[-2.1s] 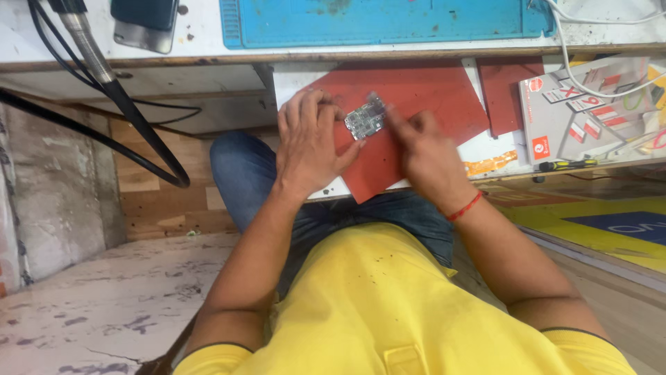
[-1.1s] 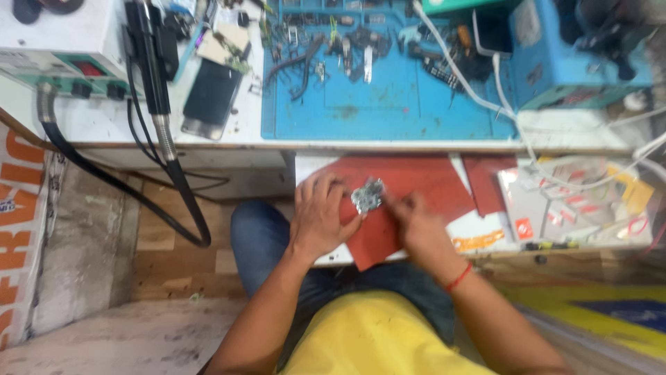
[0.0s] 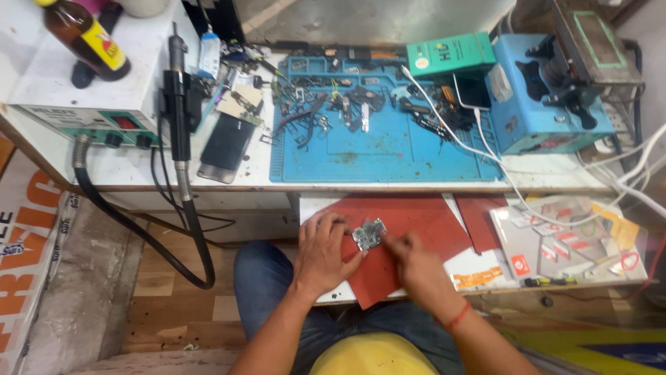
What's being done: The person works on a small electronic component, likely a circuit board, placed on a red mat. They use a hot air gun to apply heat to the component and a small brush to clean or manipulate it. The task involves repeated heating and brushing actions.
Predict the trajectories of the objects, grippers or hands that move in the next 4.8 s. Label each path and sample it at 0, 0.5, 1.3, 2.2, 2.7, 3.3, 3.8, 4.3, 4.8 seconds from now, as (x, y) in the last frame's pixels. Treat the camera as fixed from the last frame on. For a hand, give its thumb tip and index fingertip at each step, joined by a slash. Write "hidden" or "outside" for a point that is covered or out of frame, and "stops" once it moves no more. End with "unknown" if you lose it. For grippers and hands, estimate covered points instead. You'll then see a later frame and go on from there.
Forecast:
small circuit board: (368, 234) (369, 236) (371, 231) (368, 226) (365, 225) (370, 220) (366, 223) stops
purple toothbrush: (390, 244) (392, 240) (390, 242) (391, 225) (388, 230) (379, 241) (379, 234) (390, 222) (388, 220)
left hand: (360, 254)/(346, 230) (363, 256)/(349, 235) (365, 252)/(352, 228) (360, 245)/(347, 222) (360, 245)/(347, 221) (363, 241)/(347, 217) (358, 241)/(348, 215) stops
right hand: (398, 264)/(377, 236) (402, 266)/(383, 237) (403, 258)/(383, 228) (400, 249)/(381, 225) (400, 250)/(383, 225) (391, 247)/(372, 228) (396, 247)/(373, 224) (402, 246)/(380, 223) (402, 250)/(379, 226)

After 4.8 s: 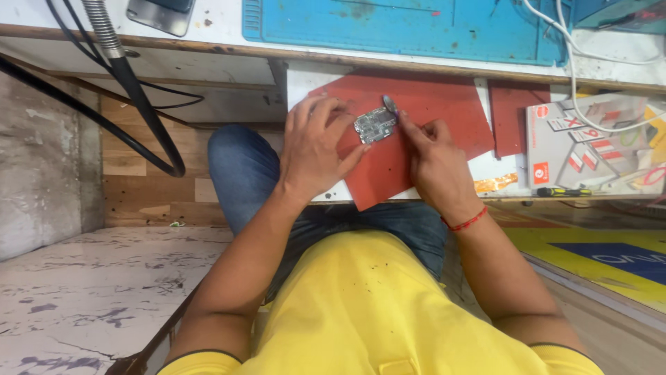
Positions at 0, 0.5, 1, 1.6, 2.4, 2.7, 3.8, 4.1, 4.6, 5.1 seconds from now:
purple toothbrush: (406, 125) (386, 137) (401, 149) (385, 148) (401, 128) (398, 140) (404, 150) (400, 153) (401, 138) (410, 127)
right hand: (418, 163)/(394, 131) (405, 170)/(384, 135) (406, 166)/(384, 130) (412, 166)/(386, 134) (420, 162)/(392, 130) (416, 160)/(391, 123) (414, 162)/(395, 123) stops

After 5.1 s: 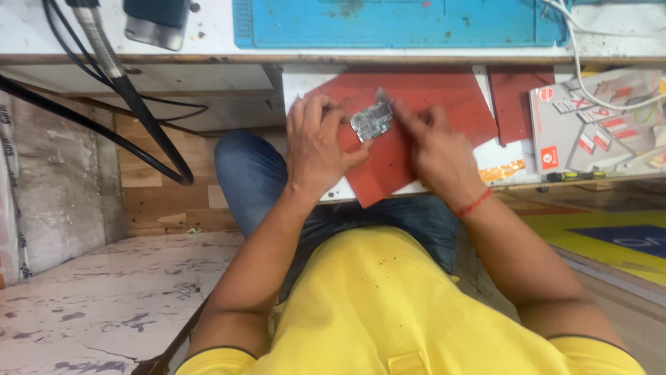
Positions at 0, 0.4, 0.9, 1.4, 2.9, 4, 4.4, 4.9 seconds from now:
purple toothbrush: (403, 115) (381, 145) (389, 145) (409, 133) (436, 112) stops
black hot air gun with hose: (82, 4) (82, 4) (82, 4) (82, 4) (339, 171) (304, 168) (302, 162) (310, 164)
left hand: (365, 146)/(346, 121) (364, 141)/(350, 111) (365, 145)/(349, 112) (333, 120)/(313, 87) (365, 223)/(330, 161) (336, 149)/(327, 130) stops
right hand: (414, 154)/(388, 120) (407, 149)/(376, 120) (406, 150)/(379, 120) (424, 148)/(399, 113) (348, 174)/(347, 153) (393, 126)/(378, 100) stops

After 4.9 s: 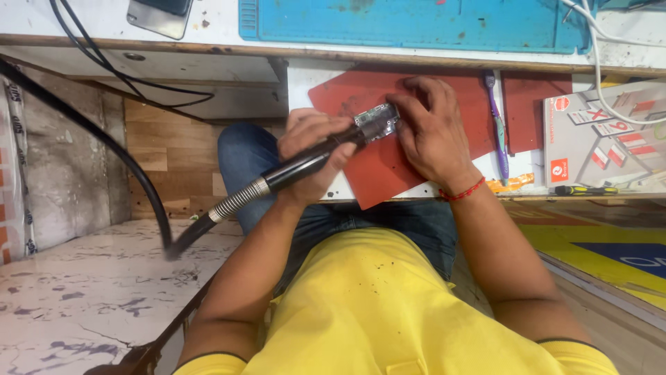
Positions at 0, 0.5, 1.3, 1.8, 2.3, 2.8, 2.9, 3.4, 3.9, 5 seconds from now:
black hot air gun with hose: (317, 156) (308, 155) (311, 157) (303, 160) (306, 157) (305, 151) (318, 159) (292, 154) (286, 150) (300, 152)
left hand: (350, 142)/(341, 120) (349, 140)/(341, 121) (344, 148)/(336, 129) (344, 145)/(333, 125) (354, 147)/(343, 126) (349, 143)/(339, 123) (356, 152)/(347, 132) (340, 145)/(334, 127) (332, 138)/(325, 120) (350, 148)/(340, 129)
right hand: (402, 122)/(393, 97) (405, 121)/(390, 96) (392, 119)/(378, 96) (396, 118)/(384, 94) (401, 118)/(387, 95) (398, 118)/(383, 95) (397, 119)/(382, 92) (418, 109)/(401, 94) (410, 117)/(392, 100) (401, 114)/(390, 91)

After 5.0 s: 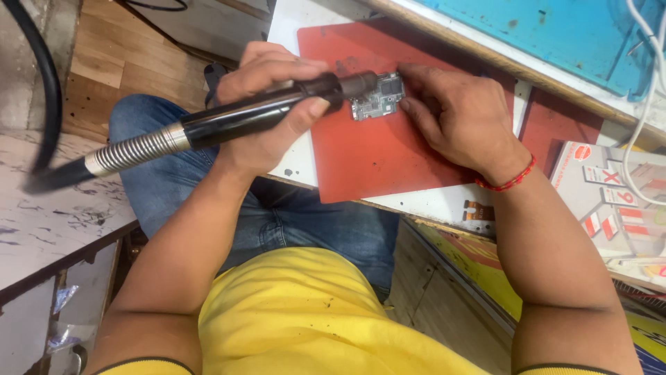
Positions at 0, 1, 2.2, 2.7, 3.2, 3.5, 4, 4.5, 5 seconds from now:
small circuit board: (377, 97) (377, 95) (380, 92) (378, 92) (382, 94) (385, 91) (387, 88) (383, 85) (382, 91)
black hot air gun with hose: (271, 108) (282, 126) (276, 122) (286, 129) (274, 108) (271, 100) (282, 105) (287, 121) (284, 122)
left hand: (330, 118)/(325, 88) (328, 118)/(325, 82) (330, 125)/(325, 96) (338, 132)/(335, 101) (329, 107)/(324, 77) (327, 96)/(320, 67) (334, 103)/(324, 73) (329, 117)/(325, 84) (332, 117)/(327, 82)

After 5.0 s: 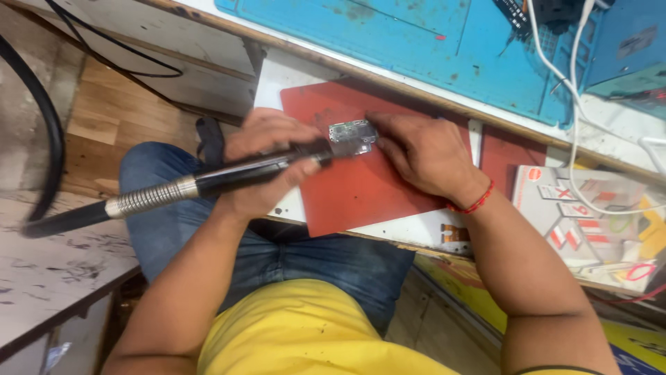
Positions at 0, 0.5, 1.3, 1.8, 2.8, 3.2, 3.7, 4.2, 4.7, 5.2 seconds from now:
black hot air gun with hose: (271, 167) (266, 152) (275, 164) (274, 167) (274, 162) (280, 169) (275, 167) (266, 163) (262, 157) (256, 152)

